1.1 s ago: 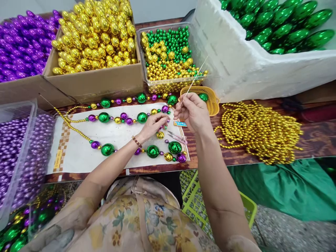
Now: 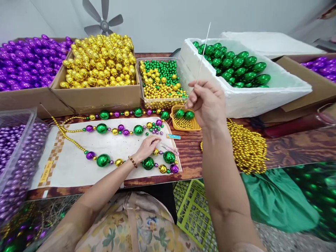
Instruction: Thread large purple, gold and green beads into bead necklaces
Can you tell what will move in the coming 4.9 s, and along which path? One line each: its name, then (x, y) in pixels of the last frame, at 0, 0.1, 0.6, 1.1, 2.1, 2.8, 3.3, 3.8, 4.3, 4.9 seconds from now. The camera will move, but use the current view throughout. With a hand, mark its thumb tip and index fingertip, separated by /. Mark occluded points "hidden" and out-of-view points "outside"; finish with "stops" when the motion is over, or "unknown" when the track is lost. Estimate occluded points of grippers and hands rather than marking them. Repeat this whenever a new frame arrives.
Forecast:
long thin beading needle: (204, 52) (202, 73) (169, 119) (161, 124) (166, 122) (174, 130) (151, 121) (143, 136) (137, 135) (140, 136)
large green oval bead: (179, 114) (179, 114) (184, 112) (175, 112) (164, 127) (168, 123) (139, 119) (124, 114) (124, 113) (129, 118)
left hand: (157, 141)/(160, 142) (157, 140)/(159, 140) (184, 117)/(187, 114) (173, 116)/(172, 108) (154, 128)/(152, 128) (169, 127)/(168, 117) (135, 115)/(139, 114) (122, 108)/(128, 108) (121, 107)/(126, 107) (130, 118)/(133, 111)
right hand: (193, 81)/(191, 86) (191, 102)/(188, 103) (168, 140)/(162, 141) (163, 143)/(156, 144) (162, 136)/(160, 136) (170, 141)/(167, 140) (149, 142)/(145, 138) (148, 149)/(143, 147) (145, 152)/(140, 150) (144, 146)/(140, 146)

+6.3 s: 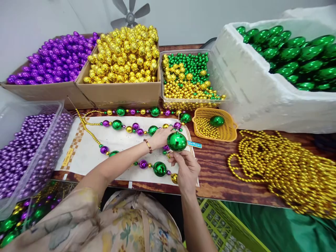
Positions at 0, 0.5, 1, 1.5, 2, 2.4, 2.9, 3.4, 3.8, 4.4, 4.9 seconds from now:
long thin beading needle: (177, 130) (146, 134) (147, 136) (147, 138) (144, 135) (162, 123) (184, 108) (179, 85) (141, 73) (114, 100) (124, 82)
large green oval bead: (177, 141) (152, 148) (152, 148) (152, 149) (141, 141) (149, 142) (149, 146) (144, 146) (138, 153) (132, 156) (135, 151)
small purple bead: hidden (138, 121) (138, 124) (137, 123) (141, 130) hidden hidden hidden hidden hidden hidden
left hand: (175, 138)/(175, 137) (136, 119)/(140, 117) (137, 121)/(140, 119) (136, 120)/(139, 119) (143, 125)/(146, 127) (161, 124)/(162, 131) (166, 130)/(165, 138) (163, 129)/(163, 134) (148, 140)/(149, 140) (138, 143)/(140, 144) (136, 140)/(139, 140)
right hand: (175, 152)/(174, 154) (159, 158)/(158, 161) (160, 159)/(159, 161) (160, 159)/(159, 161) (148, 149)/(149, 152) (161, 123)/(160, 125) (169, 116)/(169, 122) (169, 97)/(169, 107) (139, 76)/(146, 89) (122, 112)/(125, 113) (132, 107)/(142, 108)

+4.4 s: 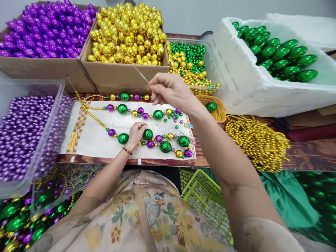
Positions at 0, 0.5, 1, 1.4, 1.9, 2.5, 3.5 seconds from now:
long thin beading needle: (142, 75) (156, 56) (169, 60) (194, 64) (195, 61) outside (201, 113)
large green oval bead: (148, 134) (148, 131) (155, 131) (167, 134) (167, 137) (169, 134) (170, 132)
left hand: (147, 126)/(148, 126) (145, 123)/(147, 123) (150, 125)/(152, 126) (161, 129)/(162, 130) (163, 130)/(163, 133) (166, 128)/(166, 130) (162, 108)/(163, 109)
right hand: (147, 88)/(150, 89) (162, 81)/(165, 86) (172, 84)/(175, 89) (192, 85)/(194, 89) (191, 86)/(191, 91) (222, 18)/(225, 30) (199, 131)/(195, 129)

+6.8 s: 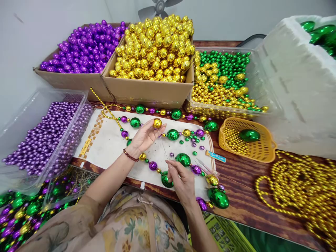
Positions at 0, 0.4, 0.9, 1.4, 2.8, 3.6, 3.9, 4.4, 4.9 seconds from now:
long thin beading needle: (163, 146) (163, 145) (164, 145) (180, 141) (166, 142) hidden hidden (170, 132) (159, 139)
gold oval bead: (158, 124) (158, 125) (160, 129) (180, 147) (171, 152) hidden hidden (173, 144) (166, 153)
small green bead: hidden hidden hidden hidden (158, 124) hidden hidden (172, 135) (162, 144)
purple oval bead: hidden hidden hidden hidden hidden hidden hidden (131, 88) (152, 122)
left hand: (155, 120)/(155, 120) (157, 122)/(156, 122) (160, 128)/(158, 124) (172, 138)/(176, 138) (158, 121)/(157, 120) (102, 58)/(103, 56) (110, 57)/(108, 54) (128, 79)/(132, 81) (148, 117)/(152, 120)
right hand: (169, 165)/(164, 163) (169, 164)/(163, 162) (168, 159)/(163, 158) (178, 158)/(175, 156) (175, 162)/(172, 161) unknown

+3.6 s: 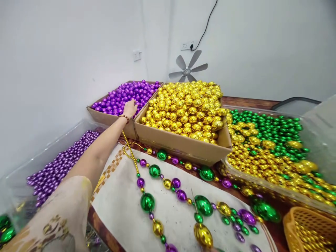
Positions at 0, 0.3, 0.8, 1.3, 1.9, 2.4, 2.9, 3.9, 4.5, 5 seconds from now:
long thin beading needle: hidden hidden (199, 205) (183, 213) (182, 215) (183, 211) (184, 216) (234, 233) (276, 236) outside
partly threaded purple, gold and green bead necklace: (169, 246) (169, 246) (169, 246) (169, 246) (169, 246) (169, 246) (169, 246) outside outside outside
gold oval bead: hidden hidden (203, 230) (193, 244) (190, 247) (189, 236) (190, 239) (193, 245) (196, 250) outside
small green bead: hidden hidden (199, 213) (182, 212) (180, 212) (180, 204) (180, 204) hidden hidden hidden
purple oval bead: hidden hidden (156, 139) (173, 178) (172, 180) (178, 190) (179, 197) (206, 222) (208, 224) (207, 214)
left hand: (136, 105)/(137, 104) (143, 104)/(141, 103) (157, 133)/(161, 134) (171, 175)/(175, 181) (172, 178)/(177, 182) (181, 198)/(185, 190) (182, 200)/(187, 196) (225, 238)/(226, 239) (230, 249)/(230, 241) (229, 243)/(228, 231)

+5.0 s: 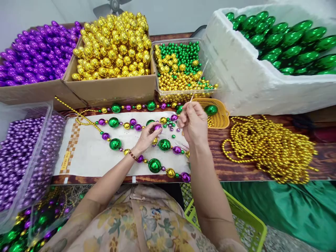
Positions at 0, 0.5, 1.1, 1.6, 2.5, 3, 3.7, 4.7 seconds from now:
long thin beading needle: (198, 83) (226, 87) (188, 124) (183, 129) (148, 126) (127, 136) (133, 138) hidden
gold oval bead: (154, 141) (151, 148) (151, 148) (151, 148) (151, 148) (151, 148) (151, 148) hidden
purple oval bead: (157, 127) (148, 135) (146, 140) (144, 144) (144, 144) (144, 144) (144, 144) hidden
small gold bead: hidden hidden hidden (188, 82) (148, 114) (114, 124) (121, 125) hidden
left hand: (162, 129)/(162, 125) (152, 135)/(151, 132) (179, 122)/(177, 121) (184, 86)/(187, 86) (149, 113)/(149, 112) (112, 122)/(115, 121) (119, 125)/(122, 122) (218, 113)/(221, 105)
right hand: (189, 101)/(185, 109) (214, 104)/(208, 112) (191, 138)/(186, 135) (182, 144)/(178, 142) (154, 128)/(151, 125) (137, 143)/(135, 144) (140, 147)/(137, 148) (143, 145)/(142, 150)

